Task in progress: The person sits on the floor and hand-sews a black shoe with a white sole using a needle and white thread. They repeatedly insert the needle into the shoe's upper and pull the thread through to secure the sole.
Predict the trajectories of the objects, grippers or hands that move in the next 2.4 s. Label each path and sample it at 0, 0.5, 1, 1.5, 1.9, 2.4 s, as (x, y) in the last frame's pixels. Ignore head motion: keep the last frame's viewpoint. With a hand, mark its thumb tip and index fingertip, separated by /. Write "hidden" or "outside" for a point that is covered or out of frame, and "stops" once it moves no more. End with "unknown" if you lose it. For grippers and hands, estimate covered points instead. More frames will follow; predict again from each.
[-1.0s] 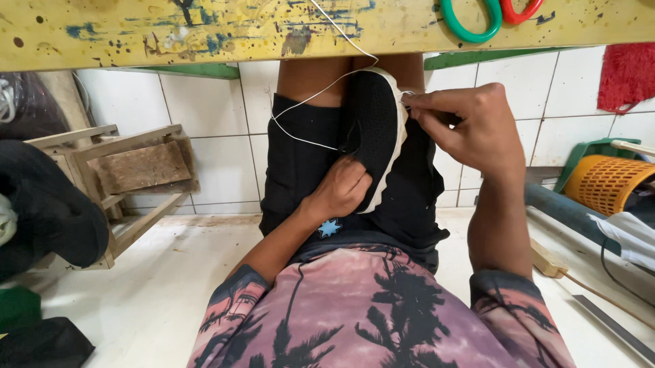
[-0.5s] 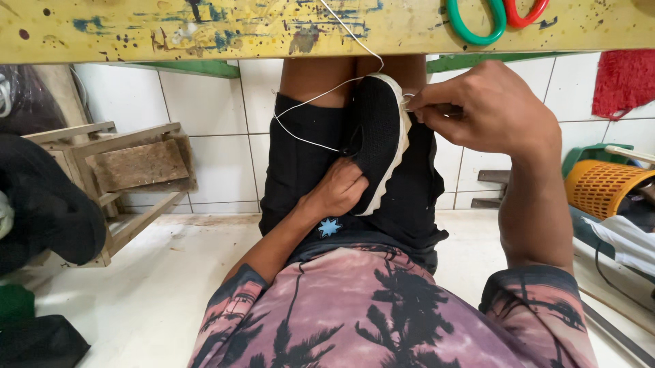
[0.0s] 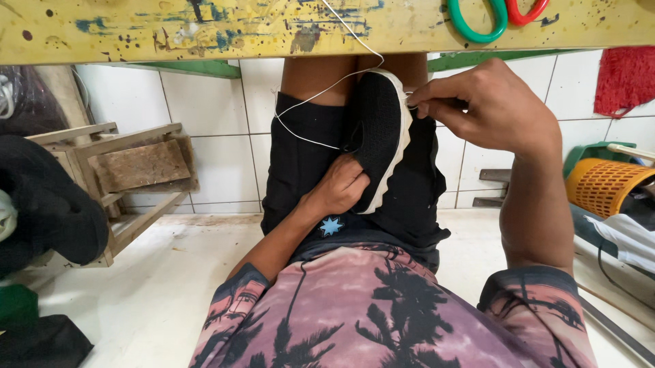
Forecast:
black shoe with white sole: (379, 137) (380, 137) (367, 134) (375, 141) (367, 143) (364, 144)
wooden-handled sewing awl: (440, 104) (441, 105) (425, 109) (425, 130) (417, 152) (421, 158)
left hand: (365, 174)/(355, 177) (365, 175)/(356, 178) (321, 181)/(334, 166) (374, 194)/(360, 179) (393, 196)/(386, 168) (381, 187)/(379, 170)
right hand: (425, 106)/(409, 104) (423, 106)/(415, 107) (396, 122)/(397, 105) (391, 135)/(403, 127) (385, 150)/(394, 141) (402, 143)/(389, 141)

